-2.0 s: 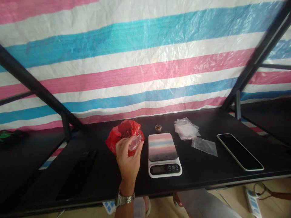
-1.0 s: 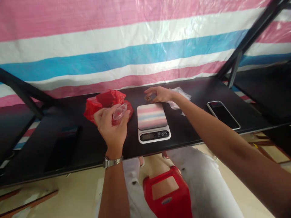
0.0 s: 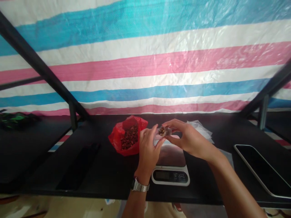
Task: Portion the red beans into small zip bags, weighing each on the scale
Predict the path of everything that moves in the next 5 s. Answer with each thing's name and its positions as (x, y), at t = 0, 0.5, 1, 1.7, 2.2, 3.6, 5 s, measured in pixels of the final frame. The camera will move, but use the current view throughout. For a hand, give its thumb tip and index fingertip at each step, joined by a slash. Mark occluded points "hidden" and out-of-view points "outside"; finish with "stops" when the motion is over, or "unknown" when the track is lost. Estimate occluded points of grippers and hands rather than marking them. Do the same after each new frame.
small clear zip bag: (158, 137) (158, 136) (150, 135) (142, 142) (142, 142) (166, 136) (161, 136)
small clear plastic cup: (165, 131) (162, 130) (154, 128) (175, 128) (174, 131) stops
left hand: (162, 135)/(159, 124) (162, 135)/(159, 124) (157, 134)/(150, 124) (135, 134)/(138, 132) (131, 134)/(146, 133) (158, 127)/(161, 130) (155, 130)/(157, 131)
right hand: (165, 135)/(161, 128) (165, 133)/(154, 124) (158, 130)/(148, 124) (174, 130)/(173, 126) (165, 127)/(163, 122) (169, 124)/(171, 129) (164, 129)/(162, 128)

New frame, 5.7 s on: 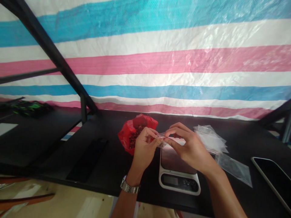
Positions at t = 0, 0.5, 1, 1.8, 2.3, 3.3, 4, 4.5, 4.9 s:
small clear zip bag: (162, 139) (154, 140) (108, 142) (101, 142) (109, 141) (104, 136) (139, 139) (118, 136) (116, 143)
small clear plastic cup: (184, 134) (184, 134) (184, 134) (176, 127) (166, 128) (141, 130) (136, 128) (148, 127) (143, 133)
left hand: (165, 136)/(155, 139) (159, 139)/(162, 136) (103, 138)/(115, 128) (96, 142)/(110, 131) (109, 137)/(116, 131) (105, 131)/(108, 127) (143, 138)/(139, 128) (123, 134)/(121, 127) (121, 136)/(123, 135)
right hand: (165, 138)/(164, 138) (161, 143)/(160, 146) (193, 123)/(189, 121) (175, 127)/(175, 121) (142, 127)/(141, 128) (139, 134)/(134, 131) (149, 134)/(122, 133) (152, 127)/(142, 122) (144, 134)/(142, 133)

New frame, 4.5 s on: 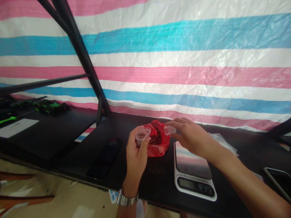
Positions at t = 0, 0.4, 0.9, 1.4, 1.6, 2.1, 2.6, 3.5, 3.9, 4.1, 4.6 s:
small clear zip bag: (142, 136) (137, 143) (134, 145) (156, 148) (159, 145) (145, 146) (139, 153) (153, 154) (153, 153) (153, 154) (155, 166)
small clear plastic cup: (170, 130) (162, 135) (155, 140) (170, 131) (164, 137) (169, 128) (166, 132) (162, 141) (159, 142) (169, 129) (163, 134)
left hand: (148, 134)/(143, 129) (143, 137)/(141, 136) (139, 138)/(137, 136) (165, 146)/(159, 138) (167, 146)/(160, 137) (153, 144)/(147, 138) (143, 148)/(142, 148) (157, 152)/(154, 143) (158, 151)/(156, 142) (157, 151)/(154, 142) (145, 151)/(154, 139)
right hand: (171, 130)/(161, 125) (158, 137)/(155, 136) (155, 143)/(151, 142) (172, 134)/(165, 128) (169, 138)/(156, 135) (171, 129)/(162, 124) (153, 141)/(148, 138) (166, 141)/(155, 138) (165, 146)/(152, 144) (167, 131)/(161, 123) (164, 141)/(159, 138)

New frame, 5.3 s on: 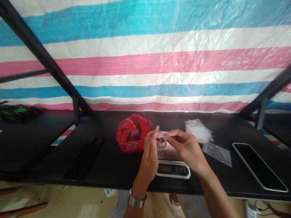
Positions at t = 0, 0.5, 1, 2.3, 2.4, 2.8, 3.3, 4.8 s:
small clear zip bag: (161, 141) (173, 143) (173, 143) (172, 144) (172, 144) (146, 137) (137, 143) (167, 142)
left hand: (151, 139)/(157, 127) (143, 136)/(151, 133) (134, 135)/(145, 138) (137, 138)/(146, 143) (139, 138)/(148, 143) (147, 134)/(151, 135) (132, 133)/(137, 141) (143, 136)/(150, 136)
right hand: (164, 135)/(164, 138) (180, 130)/(179, 127) (198, 127)/(194, 127) (174, 130)/(173, 133) (173, 128)/(173, 131) (146, 123)/(146, 123) (137, 132)/(135, 127) (175, 131)/(173, 134)

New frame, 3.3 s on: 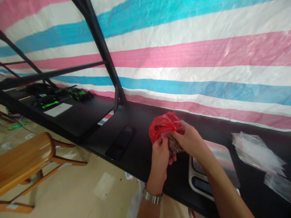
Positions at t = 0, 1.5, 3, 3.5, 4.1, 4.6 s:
small clear zip bag: (173, 143) (210, 153) (207, 154) (208, 155) (187, 134) (166, 125)
left hand: (169, 131)/(171, 140) (184, 139)/(189, 139) (177, 139)/(183, 142) (176, 138)/(183, 143) (168, 138)/(168, 129) (151, 132)/(144, 120)
right hand: (172, 131)/(169, 125) (226, 143)/(220, 145) (234, 141)/(226, 141) (223, 144)/(217, 145) (202, 126)/(200, 129) (172, 121)/(168, 122)

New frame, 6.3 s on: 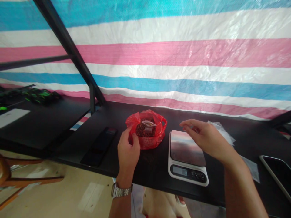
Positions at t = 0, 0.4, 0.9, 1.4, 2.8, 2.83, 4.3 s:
small clear zip bag: (148, 126) (148, 126) (153, 116) (170, 143) (165, 139) (165, 139) (169, 137)
left hand: (134, 133)/(133, 126) (135, 132)/(134, 126) (133, 135)/(130, 130) (165, 132)/(168, 142) (158, 132)/(164, 133) (158, 132)/(164, 133) (160, 135)/(161, 139)
right hand: (184, 126)/(177, 125) (174, 127)/(169, 125) (164, 117)/(163, 120) (173, 133)/(173, 135) (167, 129)/(166, 131) (167, 129)/(166, 132) (164, 136)/(163, 138)

